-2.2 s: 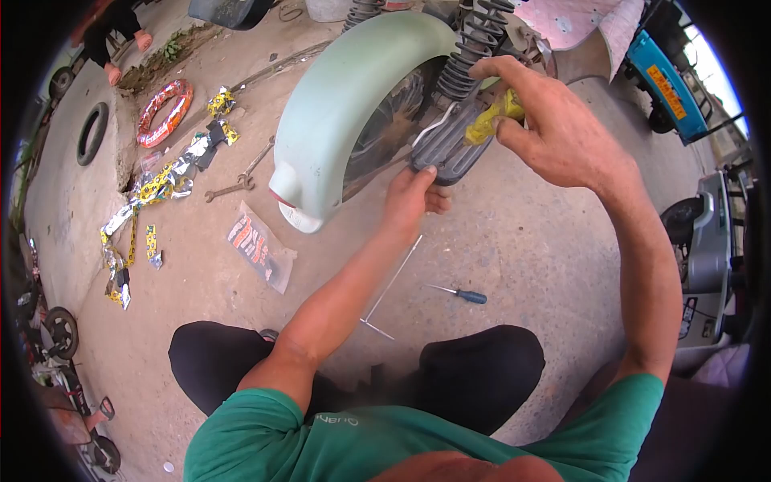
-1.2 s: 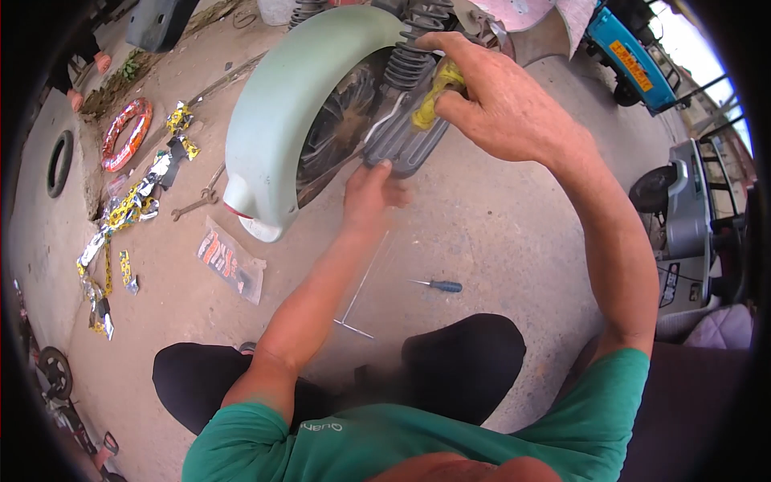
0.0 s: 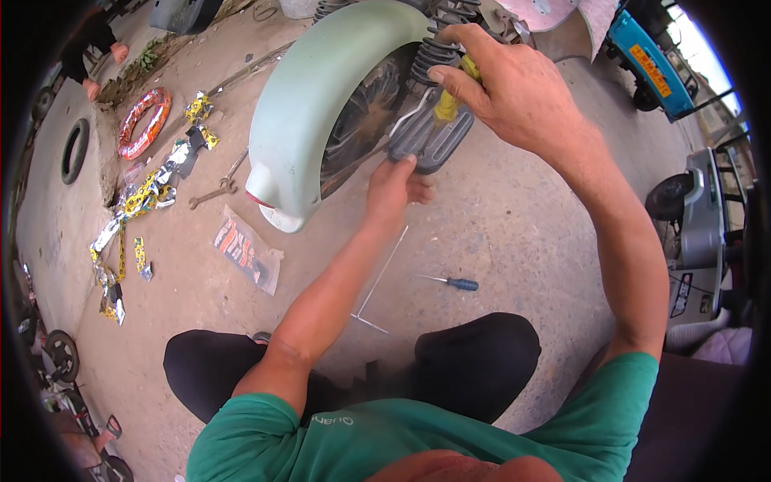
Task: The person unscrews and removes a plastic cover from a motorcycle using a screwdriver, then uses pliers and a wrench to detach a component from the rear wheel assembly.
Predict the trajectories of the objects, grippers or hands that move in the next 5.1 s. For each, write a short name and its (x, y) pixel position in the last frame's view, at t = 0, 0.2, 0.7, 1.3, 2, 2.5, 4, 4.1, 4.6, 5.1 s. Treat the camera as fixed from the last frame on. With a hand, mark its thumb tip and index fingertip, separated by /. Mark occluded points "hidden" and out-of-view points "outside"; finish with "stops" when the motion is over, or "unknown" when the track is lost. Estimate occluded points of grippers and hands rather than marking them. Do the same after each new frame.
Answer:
left hand: (410, 157)/(419, 164) (410, 157)/(420, 164) (410, 157)/(419, 165) (413, 157)/(420, 165) (414, 159)/(422, 169) (418, 171)/(428, 189) (442, 186)/(445, 197) stops
right hand: (447, 79)/(457, 44) (454, 78)/(462, 34) (454, 88)/(469, 61) (445, 78)/(450, 37) (459, 78)/(468, 42) (444, 87)/(454, 49) (455, 79)/(461, 38) (469, 85)/(478, 55) (457, 79)/(450, 36) (458, 72)/(443, 32)

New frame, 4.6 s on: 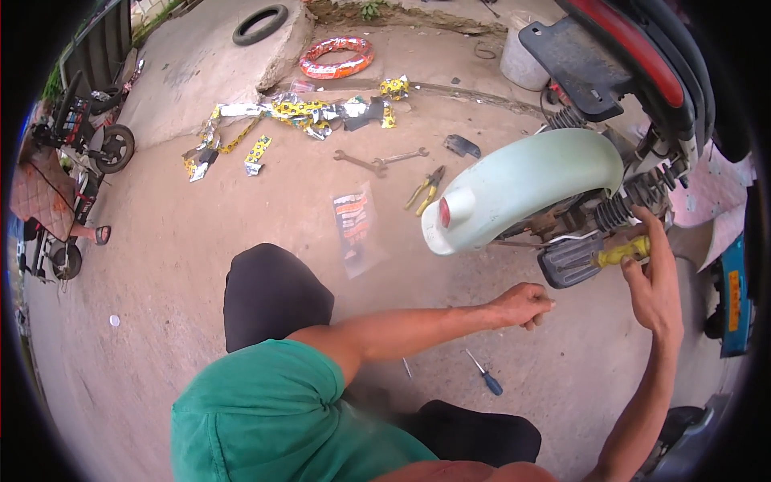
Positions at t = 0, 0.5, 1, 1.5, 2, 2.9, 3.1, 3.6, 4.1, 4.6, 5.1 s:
yellow-handled screwdriver: (612, 255) (610, 252) (613, 260) (611, 252) (613, 252) (619, 262) (605, 247) (649, 269) (642, 262) (642, 256) (637, 241)
left hand: (552, 305)/(544, 313) (551, 302)/(543, 311) (552, 308)/(545, 314) (551, 312)/(542, 318) (550, 314)/(541, 319) (550, 317)/(543, 323) (543, 312)/(536, 318) (557, 267)/(563, 263) (561, 262)/(568, 269) stops
right hand: (628, 245)/(640, 212) (630, 239)/(637, 205) (632, 244)/(638, 211) (628, 245)/(634, 222) (631, 243)/(641, 230) (634, 250)/(641, 245) (616, 232)/(635, 239) (667, 259)/(670, 263) (657, 253)/(663, 256) (655, 247)/(664, 243) (647, 226)/(659, 217)

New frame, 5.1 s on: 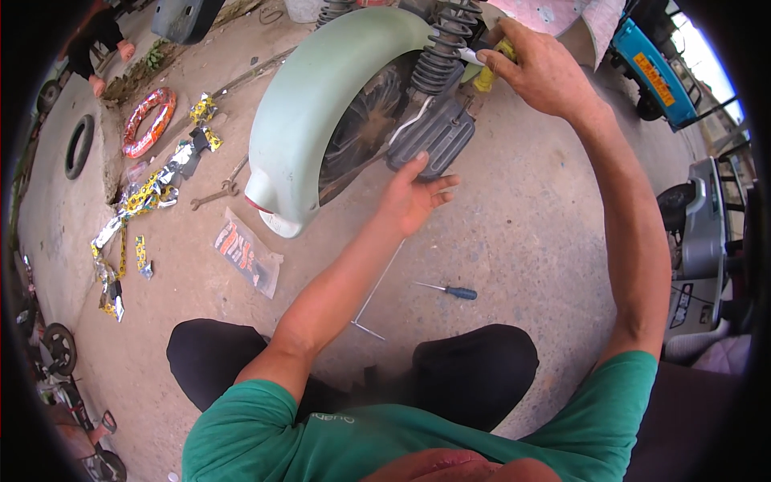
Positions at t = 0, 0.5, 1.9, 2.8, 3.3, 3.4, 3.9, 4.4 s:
yellow-handled screwdriver: (487, 76) (494, 75) (481, 71) (504, 62) (478, 87) (477, 87) (462, 94) (458, 95)
left hand: (422, 153)/(436, 156) (422, 153)/(437, 155) (419, 153)/(439, 152) (515, 73)/(494, 50) (495, 65)/(468, 48) (498, 66)/(469, 51) (471, 99)/(460, 79) (456, 92)/(438, 77)
right hand: (485, 54)/(497, 36) (492, 57)/(503, 44) (478, 45)/(506, 43) (471, 103)/(480, 88) (446, 111)/(432, 129) (446, 110)/(431, 129) (448, 111)/(443, 130) (446, 120)/(434, 139)

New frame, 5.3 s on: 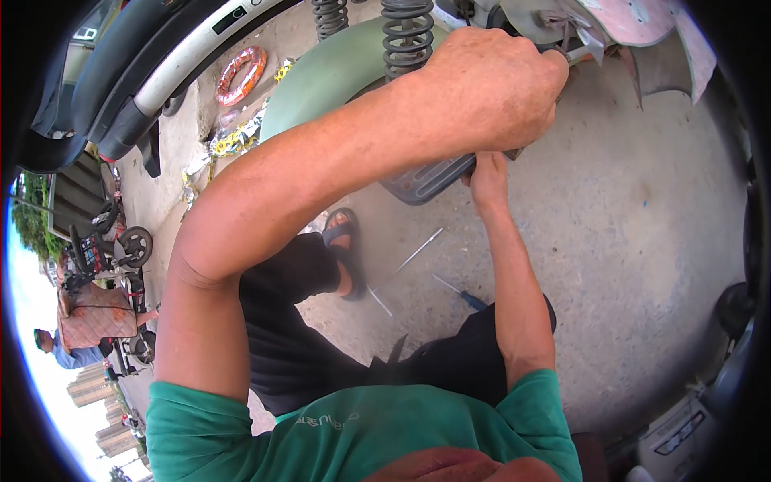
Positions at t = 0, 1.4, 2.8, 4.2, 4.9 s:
left hand: (536, 100)/(524, 78) (506, 81)/(484, 50) (449, 199)/(458, 160) (447, 219)/(455, 189) (440, 225)/(445, 200)
right hand: (481, 134)/(464, 148) (478, 130)/(462, 152) (503, 83)/(510, 64) (464, 83)/(496, 61) (474, 77)/(500, 47)

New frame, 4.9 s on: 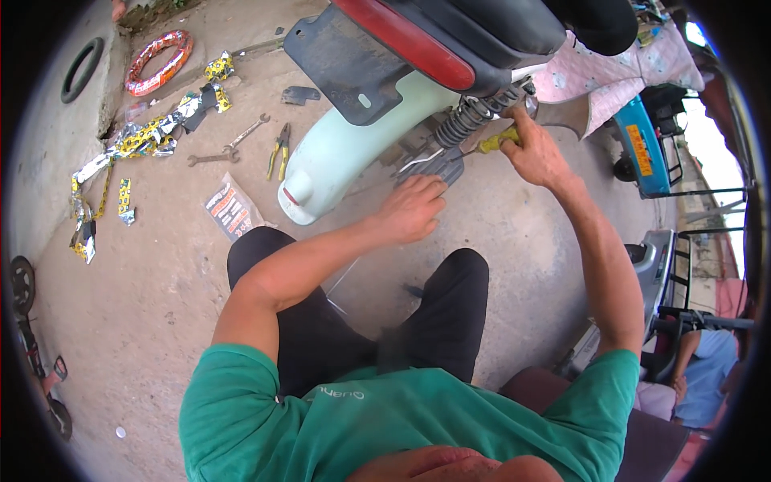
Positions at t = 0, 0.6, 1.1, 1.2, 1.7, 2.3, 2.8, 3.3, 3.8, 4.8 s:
right hand: (502, 132)/(511, 115) (504, 126)/(514, 119) (505, 126)/(514, 113) (502, 120)/(514, 105) (490, 126)/(513, 118) (495, 123)/(515, 126) (499, 129)/(517, 132) (499, 119)/(511, 123) stops

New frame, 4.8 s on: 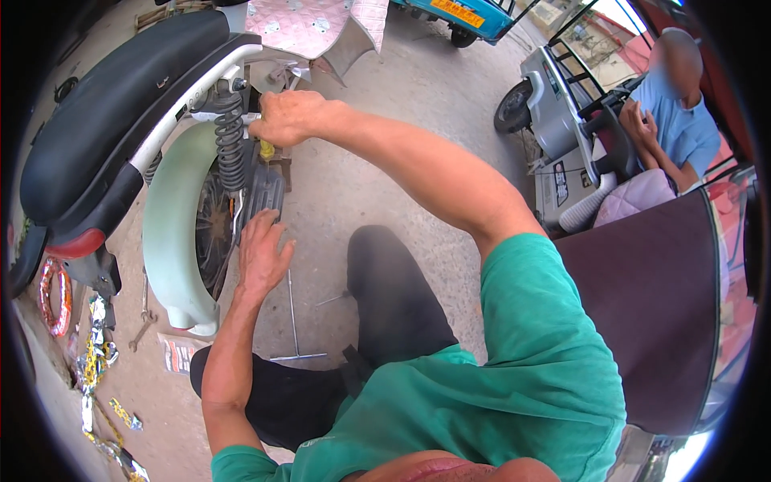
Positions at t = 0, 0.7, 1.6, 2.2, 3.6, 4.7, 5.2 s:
right hand: (256, 129)/(277, 116) (256, 127)/(274, 111) (256, 125)/(275, 111) (260, 124)/(276, 108) (249, 134)/(261, 111) (256, 132)/(268, 111) (258, 132)/(275, 113)

